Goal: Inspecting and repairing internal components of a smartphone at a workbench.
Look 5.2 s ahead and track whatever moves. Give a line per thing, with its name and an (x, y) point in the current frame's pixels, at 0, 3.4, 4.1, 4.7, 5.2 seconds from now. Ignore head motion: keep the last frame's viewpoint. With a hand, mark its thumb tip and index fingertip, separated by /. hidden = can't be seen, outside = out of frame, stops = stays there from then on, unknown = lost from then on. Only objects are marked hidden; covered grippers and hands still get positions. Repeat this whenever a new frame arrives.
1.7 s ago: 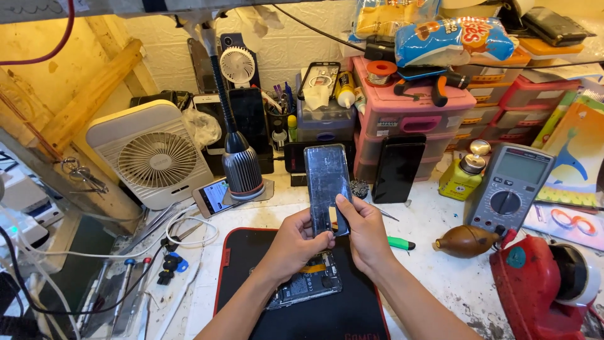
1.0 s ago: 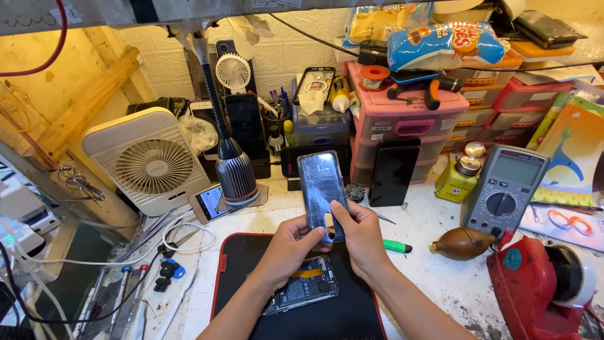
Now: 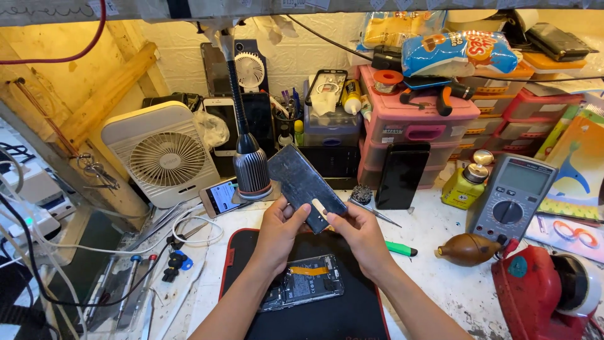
dark phone back cover: (306, 186) (312, 179) (321, 196) (327, 220) (325, 220)
left hand: (313, 206)/(306, 193) (311, 199)/(308, 183) (283, 191)/(276, 180) (322, 221)/(327, 205) (319, 219)/(324, 197)
right hand: (323, 214)/(317, 210) (519, 298)/(549, 280) (362, 185)/(378, 154) (351, 202)/(355, 177) (354, 203)/(348, 210)

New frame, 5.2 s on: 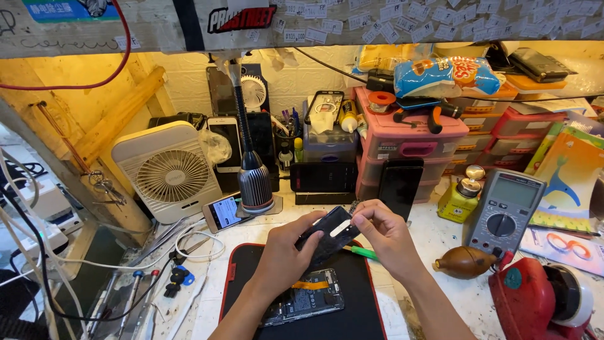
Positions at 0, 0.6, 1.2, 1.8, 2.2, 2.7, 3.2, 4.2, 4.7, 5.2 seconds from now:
dark phone back cover: (327, 235) (332, 231) (334, 234) (335, 235) (331, 233) (333, 234) (335, 234) (335, 191) (327, 187) (342, 200)
left hand: (321, 234)/(326, 213) (320, 239)/(327, 215) (319, 241)/(333, 215) (319, 240)/(334, 212) (319, 239)/(324, 204) (321, 241)/(330, 210) (320, 240)/(335, 214) (314, 222)/(311, 209) (314, 221)/(320, 211) (311, 222)/(317, 204)
right hand: (355, 218)/(349, 225) (348, 224)/(345, 226) (348, 226)/(344, 231) (347, 227)/(343, 231) (349, 226)/(344, 227) (346, 225)/(343, 232) (347, 226)/(343, 231) (348, 221)/(366, 195) (339, 221)/(359, 200) (332, 240)/(327, 247)

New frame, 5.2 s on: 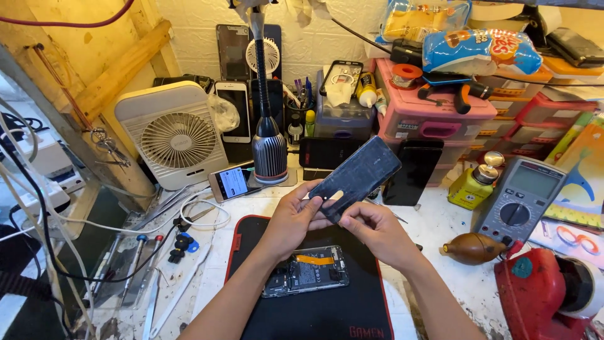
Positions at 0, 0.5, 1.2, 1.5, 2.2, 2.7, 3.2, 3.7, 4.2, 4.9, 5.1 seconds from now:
dark phone back cover: (356, 178) (354, 176) (353, 175) (352, 175) (344, 169) (342, 174) (335, 173) (339, 173) (333, 168) (349, 174) (349, 173)
left hand: (322, 198)/(328, 181) (322, 201)/(330, 185) (324, 203)/(331, 185) (334, 213)/(332, 187) (326, 205)/(321, 182) (325, 205)/(320, 183) (318, 197)/(308, 180) (314, 193)/(310, 179) (307, 190)/(309, 183) (318, 197)/(326, 179) (319, 197)/(326, 178)
right hand: (342, 218)/(336, 225) (337, 219)/(332, 228) (339, 219)/(335, 227) (340, 217)/(334, 227) (337, 222)/(334, 225) (335, 219)/(332, 224) (332, 226)/(330, 229) (334, 220)/(330, 208) (335, 222)/(325, 219) (337, 210)/(333, 223) (339, 211)/(333, 224)

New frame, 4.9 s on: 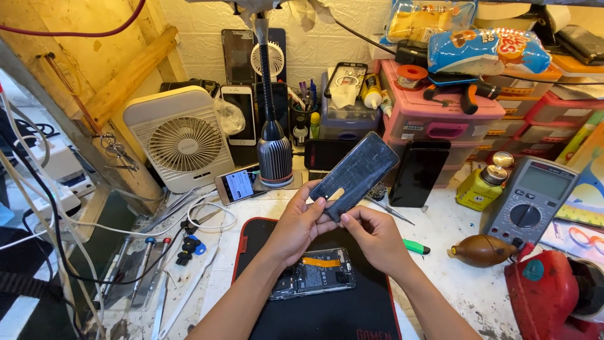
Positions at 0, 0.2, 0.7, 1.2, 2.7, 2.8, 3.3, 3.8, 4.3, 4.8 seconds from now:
dark phone back cover: (355, 176) (355, 175) (352, 175) (359, 177) (368, 183) (372, 180) (357, 192) (313, 254) (312, 257) (353, 200)
left hand: (324, 199)/(331, 181) (325, 199)/(331, 180) (321, 197)/(327, 179) (327, 201)/(332, 179) (329, 204)/(333, 185) (330, 203)/(339, 184) (331, 205)/(336, 187) (316, 199)/(322, 178) (318, 202)/(332, 190) (333, 208)/(345, 204)
right hand: (343, 213)/(339, 226) (344, 214)/(339, 227) (346, 216)/(341, 229) (360, 204)/(352, 213) (356, 209)/(351, 215) (366, 204)/(358, 211) (348, 220)/(344, 219) (325, 260)/(324, 243) (325, 260)/(324, 247) (360, 217)/(353, 212)

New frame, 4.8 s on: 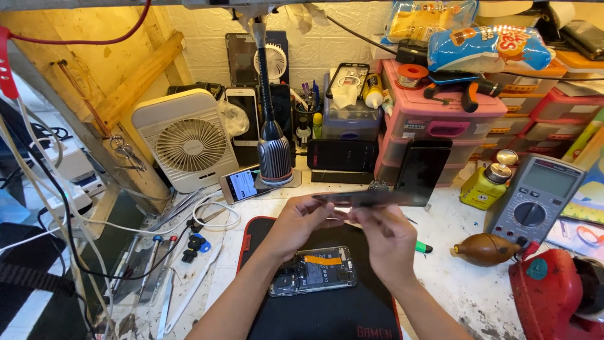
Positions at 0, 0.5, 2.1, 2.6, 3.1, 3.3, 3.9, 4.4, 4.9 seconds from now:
dark phone back cover: (353, 198) (369, 178) (371, 174) (371, 180) (364, 187) (354, 195) (348, 199) (340, 194) (339, 200)
right hand: (360, 215)/(353, 210) (372, 200)/(363, 197) (393, 187)/(385, 183) (398, 187)/(388, 184) (390, 194)/(380, 192) (382, 200)/(372, 202) (378, 196)/(370, 197) (348, 224)/(343, 230) (344, 235)/(343, 246)

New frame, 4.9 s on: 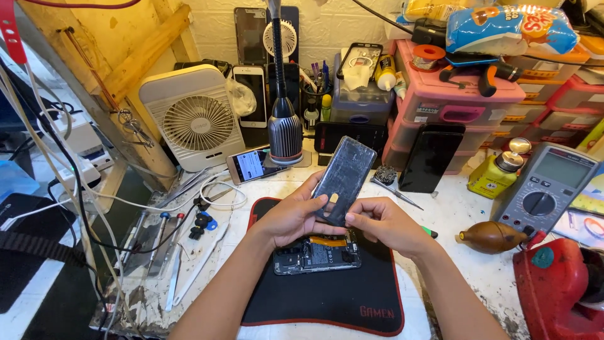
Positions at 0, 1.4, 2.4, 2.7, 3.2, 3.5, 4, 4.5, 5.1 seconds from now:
dark phone back cover: (343, 180) (344, 176) (344, 172) (342, 173) (341, 172) (343, 173) (352, 181) (374, 165) (370, 168)
left hand: (327, 197)/(336, 170) (329, 209)/(336, 169) (331, 208)/(331, 169) (335, 211)/(332, 169) (336, 210)/(331, 167) (337, 212)/(331, 167) (345, 218)/(349, 178) (347, 206)/(344, 196) (341, 199)/(342, 199)
right hand: (347, 216)/(345, 227) (345, 217)/(344, 227) (348, 221)/(346, 225) (347, 222)/(346, 225) (345, 221)/(347, 223) (346, 220)/(348, 223) (361, 191)/(359, 198) (375, 182)/(370, 186) (370, 183)/(367, 189)

